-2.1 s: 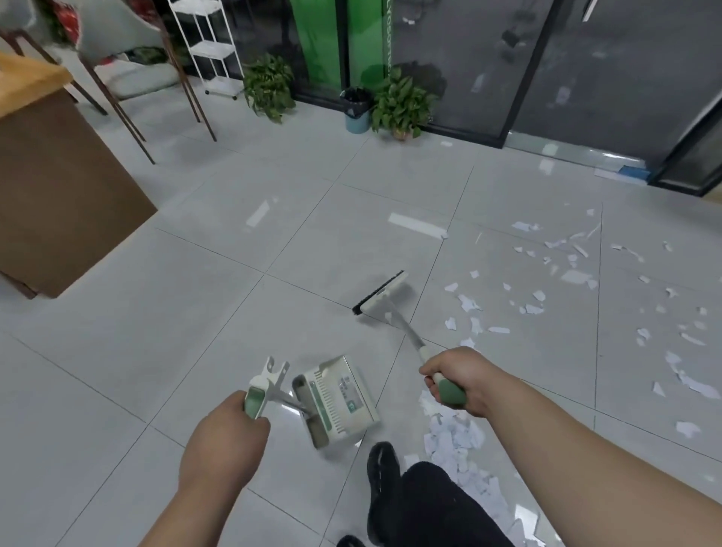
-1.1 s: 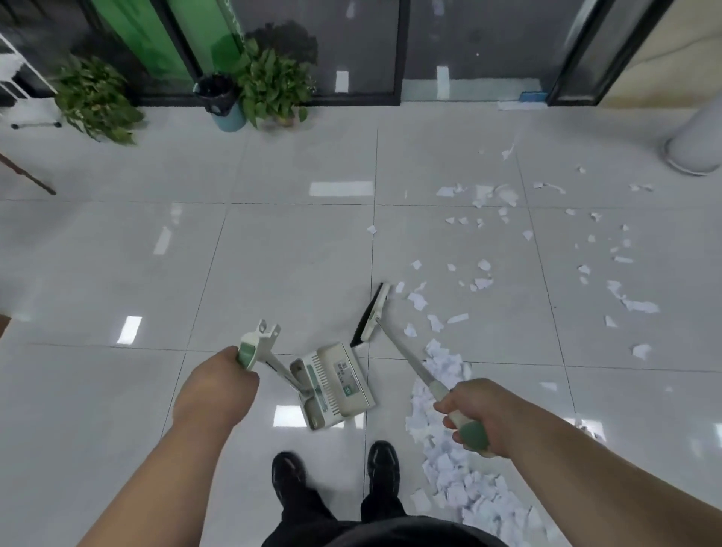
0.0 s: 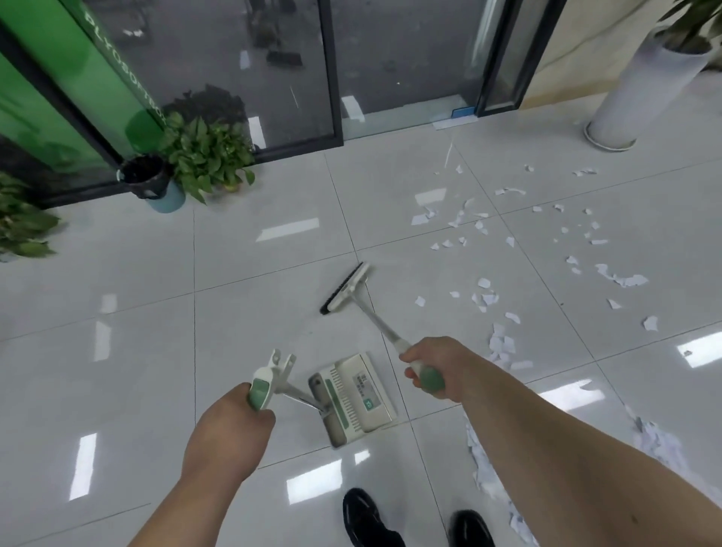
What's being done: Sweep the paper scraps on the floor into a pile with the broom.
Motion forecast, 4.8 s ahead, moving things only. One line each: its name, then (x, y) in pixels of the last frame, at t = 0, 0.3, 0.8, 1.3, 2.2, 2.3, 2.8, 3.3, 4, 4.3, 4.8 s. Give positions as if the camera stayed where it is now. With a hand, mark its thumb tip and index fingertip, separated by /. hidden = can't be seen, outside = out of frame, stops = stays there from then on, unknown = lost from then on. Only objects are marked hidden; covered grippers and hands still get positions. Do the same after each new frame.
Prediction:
white broom with green grip: (354, 295) (368, 293) (496, 286) (456, 156) (563, 164) (587, 176) (584, 140) (464, 74) (452, 28) (442, 35) (433, 62)
white and green long-handled dustpan: (352, 398) (317, 377) (368, 342) (424, 225) (515, 189) (521, 192) (502, 172) (423, 121) (428, 72) (431, 67) (410, 75)
white paper scraps: (499, 344) (480, 333) (501, 321) (534, 239) (580, 225) (584, 232) (569, 188) (499, 151) (499, 151) (499, 151) (522, 87)
left hand: (251, 417)/(253, 419) (246, 386)/(248, 389) (295, 320)/(301, 321) (363, 214)/(366, 215) (461, 147)/(464, 148) (472, 144)/(475, 146) (464, 119)/(465, 121) (381, 87)/(382, 90) (388, 55)/(390, 55) (397, 53)/(396, 53) (383, 57)/(383, 60)
right hand: (401, 363)/(406, 361) (429, 369)/(440, 371) (521, 336)/(531, 334) (489, 208)/(492, 209) (603, 230)/(602, 241) (628, 238)/(628, 249) (594, 182)/(602, 190) (483, 119)/(481, 122) (462, 66)/(463, 67) (452, 75)/(453, 78) (472, 101)/(471, 109)

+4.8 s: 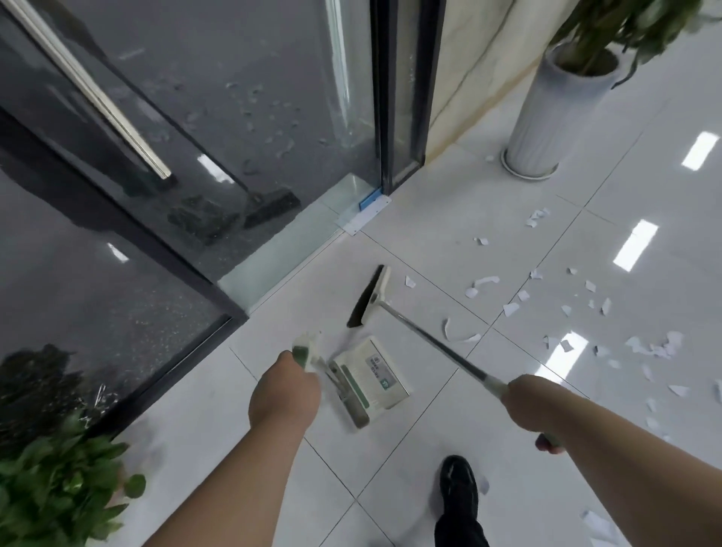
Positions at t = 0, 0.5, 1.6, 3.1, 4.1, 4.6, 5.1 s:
white broom with green grip: (379, 302) (436, 347) (642, 516) outside outside outside (616, 264)
white and green long-handled dustpan: (368, 381) (348, 417) outside outside outside outside (670, 422)
white paper scraps: (570, 316) (583, 378) outside outside outside outside outside
left hand: (298, 376)/(296, 370) (304, 375)/(293, 369) outside outside outside outside (544, 381)/(547, 386)
right hand: (518, 400)/(517, 406) (562, 463)/(592, 496) outside unknown

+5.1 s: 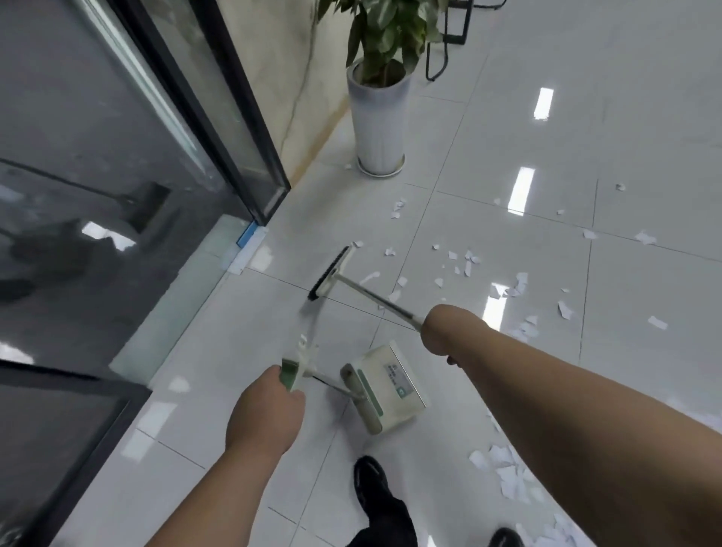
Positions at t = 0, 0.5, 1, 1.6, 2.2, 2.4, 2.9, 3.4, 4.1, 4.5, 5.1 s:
white broom with green grip: (337, 276) (372, 271) (423, 270) (348, 159) (405, 139) (419, 139) (436, 178) (442, 171) (328, 81) (326, 81) (339, 116)
white and green long-handled dustpan: (382, 388) (296, 340) (326, 330) (363, 229) (382, 175) (382, 174) (362, 177) (352, 194) (320, 142) (322, 122) (313, 146)
white paper scraps: (519, 321) (489, 309) (480, 307) (496, 198) (483, 229) (481, 226) (480, 219) (457, 222) (477, 145) stops
left hand: (285, 393)/(288, 396) (252, 339)/(254, 341) (267, 298)/(272, 298) (298, 230)/(300, 231) (319, 169)/(323, 170) (319, 159)/(322, 162) (326, 147)/(331, 151) (317, 148)/(323, 151) (271, 123)/(277, 123) (279, 114)/(279, 116) (261, 119)/(266, 123)
right hand: (440, 334)/(445, 340) (458, 344)/(460, 342) (505, 279)/(516, 275) (425, 203)/(425, 207) (477, 178)/(472, 176) (484, 178)/(483, 186) (490, 230)/(488, 234) (483, 206)/(483, 214) (365, 126)/(373, 141) (360, 115)/(362, 120) (377, 157)/(382, 168)

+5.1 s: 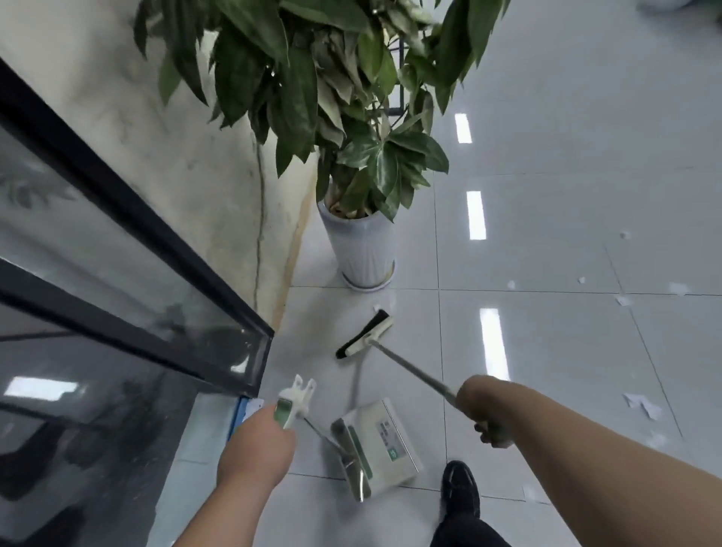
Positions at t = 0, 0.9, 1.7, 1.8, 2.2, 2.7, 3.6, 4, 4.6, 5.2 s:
white broom with green grip: (372, 341) (482, 440) outside outside outside outside outside outside outside outside
white and green long-handled dustpan: (375, 449) outside outside outside outside outside outside outside outside outside
white paper scraps: (643, 406) outside outside outside outside outside hidden hidden outside outside
left hand: (276, 430)/(284, 429) (349, 516)/(361, 516) outside outside outside outside outside outside outside outside
right hand: (459, 405)/(478, 428) outside outside outside outside outside unknown

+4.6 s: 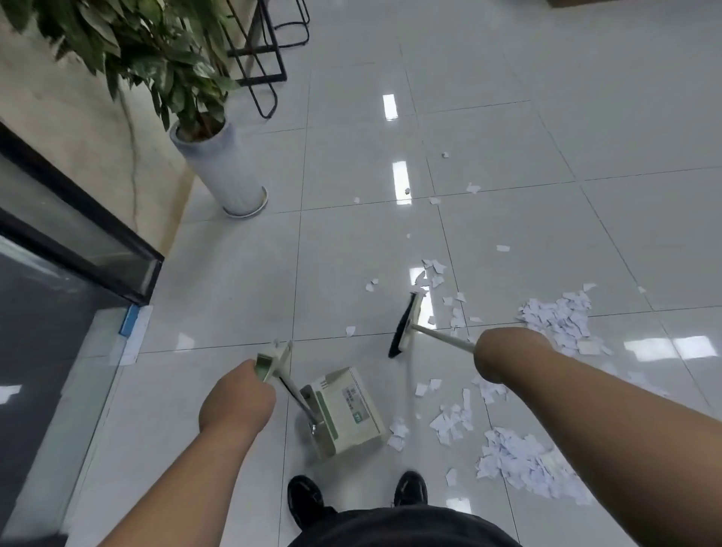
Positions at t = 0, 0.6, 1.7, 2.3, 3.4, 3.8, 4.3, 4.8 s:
white broom with green grip: (412, 326) (342, 296) (257, 228) (288, 162) (310, 132) (290, 156) (258, 167) (287, 216)
white and green long-handled dustpan: (342, 412) (318, 379) (210, 297) (234, 221) (267, 166) (228, 179) (229, 210) (228, 253)
white paper scraps: (487, 389) (431, 399) (352, 315) (370, 227) (403, 147) (320, 192) (378, 169) (438, 212)
left hand: (252, 390)/(260, 390) (229, 350)/(238, 348) (150, 279)/(154, 280) (189, 208)/(192, 208) (228, 140)/(234, 143) (212, 146)/(213, 146) (182, 163)/(190, 164) (172, 213)/(179, 215)
right hand: (497, 358)/(488, 361) (436, 351)/(433, 347) (330, 265)/(348, 258) (349, 191)/(350, 196) (348, 159)/(352, 165) (327, 172)/(326, 175) (316, 187)/(325, 194) (363, 242)/(361, 246)

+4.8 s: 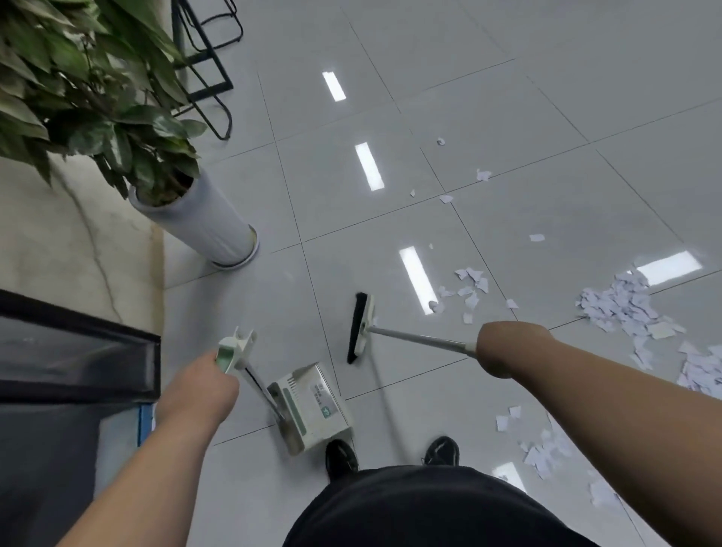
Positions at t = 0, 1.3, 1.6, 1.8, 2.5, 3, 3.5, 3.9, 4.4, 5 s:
white broom with green grip: (370, 329) (503, 223) (435, 179) (438, 192) (479, 171) (419, 88) (491, 66) (571, 67) (578, 26) outside
white and green long-handled dustpan: (309, 408) (442, 301) (404, 243) (381, 221) (384, 205) (404, 143) (445, 98) (493, 83) (503, 62) (420, 35)
white paper scraps: (620, 309) (614, 340) (606, 225) (586, 213) (538, 239) (587, 123) (586, 140) (626, 126) (619, 55) (580, 31)
left hand: (217, 379)/(226, 375) (372, 234)/(380, 236) (343, 197)/(346, 199) (340, 189)/(343, 191) (339, 158)/(345, 161) (351, 127)/(356, 128) (405, 78)/(410, 79) (449, 48)/(454, 51) (466, 24)/(469, 26) (385, 15)/(387, 15)
right hand: (500, 355)/(494, 359) (625, 295)/(633, 301) (512, 246)/(511, 249) (520, 260)/(511, 265) (559, 201)/(557, 207) (486, 128)/(483, 125) (571, 92)/(564, 94) (650, 84)/(638, 97) (665, 10)/(650, 18) (494, 28)/(490, 29)

